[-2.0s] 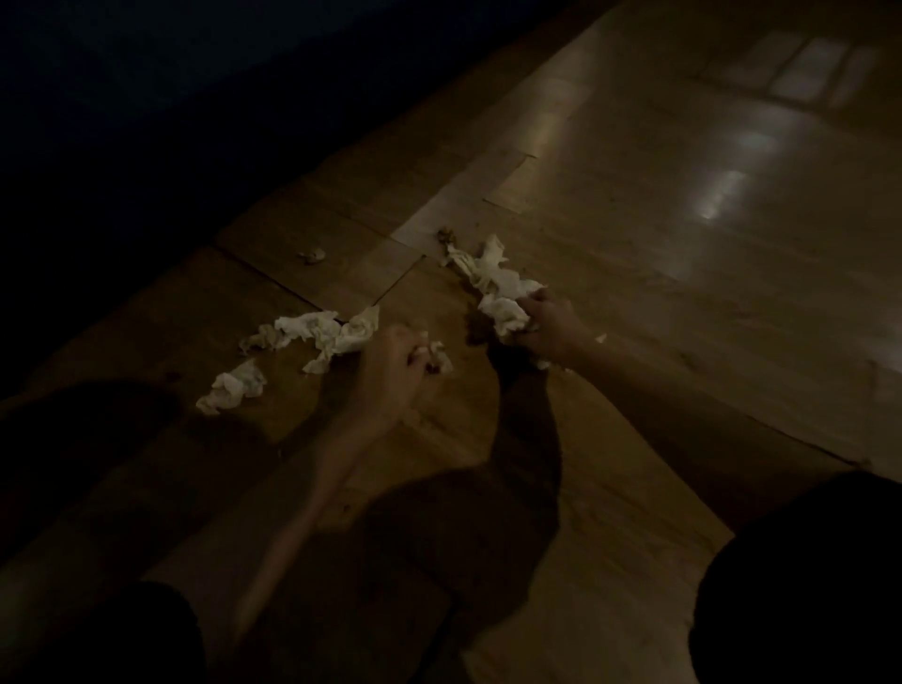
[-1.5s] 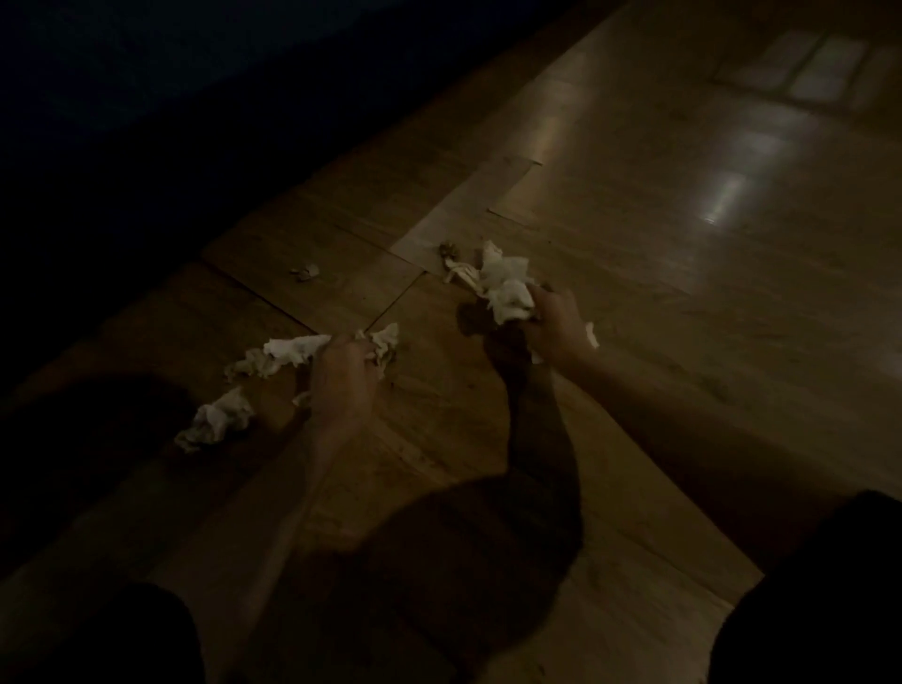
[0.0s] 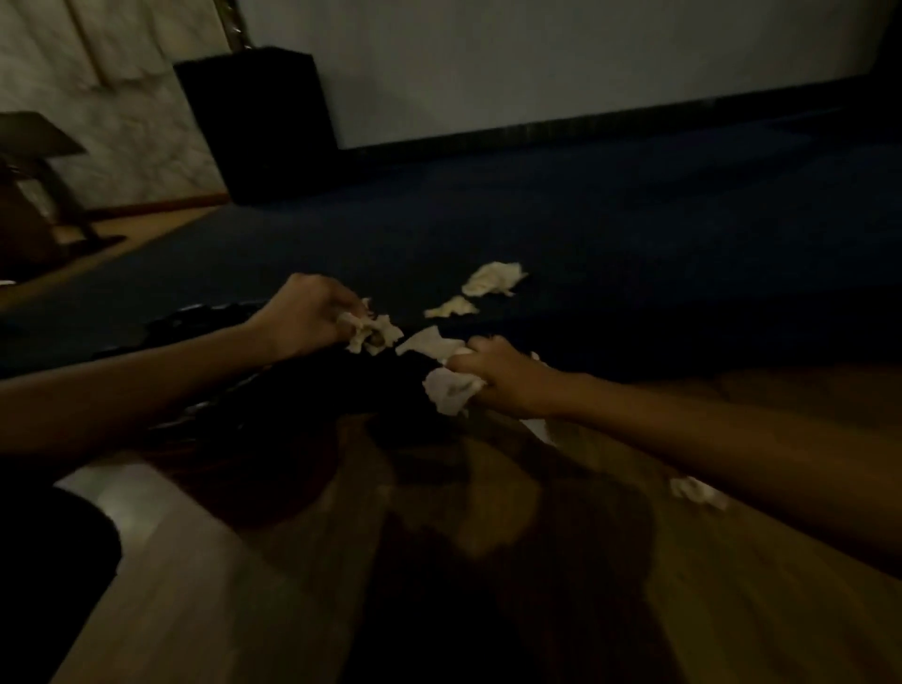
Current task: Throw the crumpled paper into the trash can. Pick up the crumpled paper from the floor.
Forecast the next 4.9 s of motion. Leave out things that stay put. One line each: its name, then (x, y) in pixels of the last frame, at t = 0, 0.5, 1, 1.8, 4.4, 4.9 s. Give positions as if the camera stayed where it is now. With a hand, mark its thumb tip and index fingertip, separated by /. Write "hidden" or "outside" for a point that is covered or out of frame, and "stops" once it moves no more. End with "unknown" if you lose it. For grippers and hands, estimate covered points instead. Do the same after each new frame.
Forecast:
large bunch of crumpled white paper: (445, 372) (207, 334) hidden hidden hidden hidden
small crumpled paper wad: (699, 492) (699, 492) (699, 492) (699, 492) (666, 446) (661, 443)
thin paper scrap: hidden hidden hidden hidden (693, 529) (751, 506)
left hand: (347, 327)/(362, 315) (193, 361)/(195, 354) (328, 304)/(328, 302) (718, 481)/(720, 474) (660, 449)/(664, 449) (654, 442)/(658, 444)
right hand: (464, 388)/(460, 381) (208, 356)/(210, 338) (346, 340)/(347, 340) (753, 513)/(740, 466) (691, 545)/(687, 537) unknown

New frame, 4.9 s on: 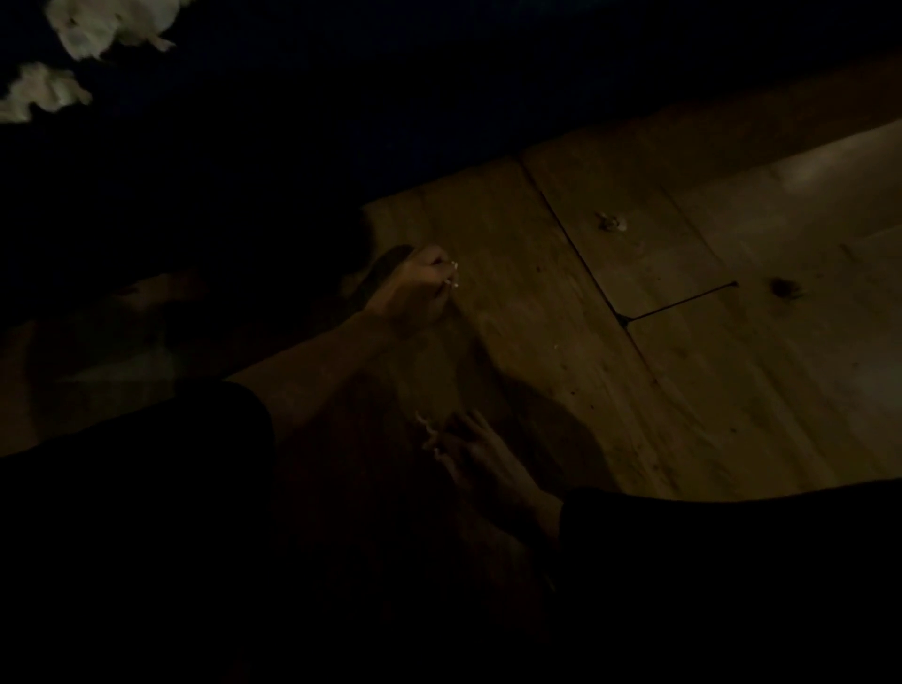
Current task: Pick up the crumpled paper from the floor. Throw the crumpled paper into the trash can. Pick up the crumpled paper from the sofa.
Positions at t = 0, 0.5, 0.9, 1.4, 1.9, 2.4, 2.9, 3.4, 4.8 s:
small crumpled paper wad: (451, 275) (502, 272) (584, 236) hidden hidden hidden hidden hidden hidden
tiny paper scrap: (610, 223) (610, 223) (610, 223) (624, 246) outside outside hidden hidden hidden
thin paper scrap: (541, 341) (600, 297) (771, 270) (739, 272) (533, 101) outside hidden hidden hidden
small crumpled white tissue: (42, 92) (42, 92) (42, 92) (42, 92) (42, 92) (42, 92) (42, 92) (55, 106) outside
wide crumpled white tissue: (113, 21) (113, 21) (113, 21) (113, 21) (113, 21) (113, 21) (113, 21) (116, 31) outside
left hand: (438, 282)/(445, 281) (503, 275)/(507, 274) (603, 228)/(626, 191) (624, 234)/(614, 241) outside outside outside outside outside

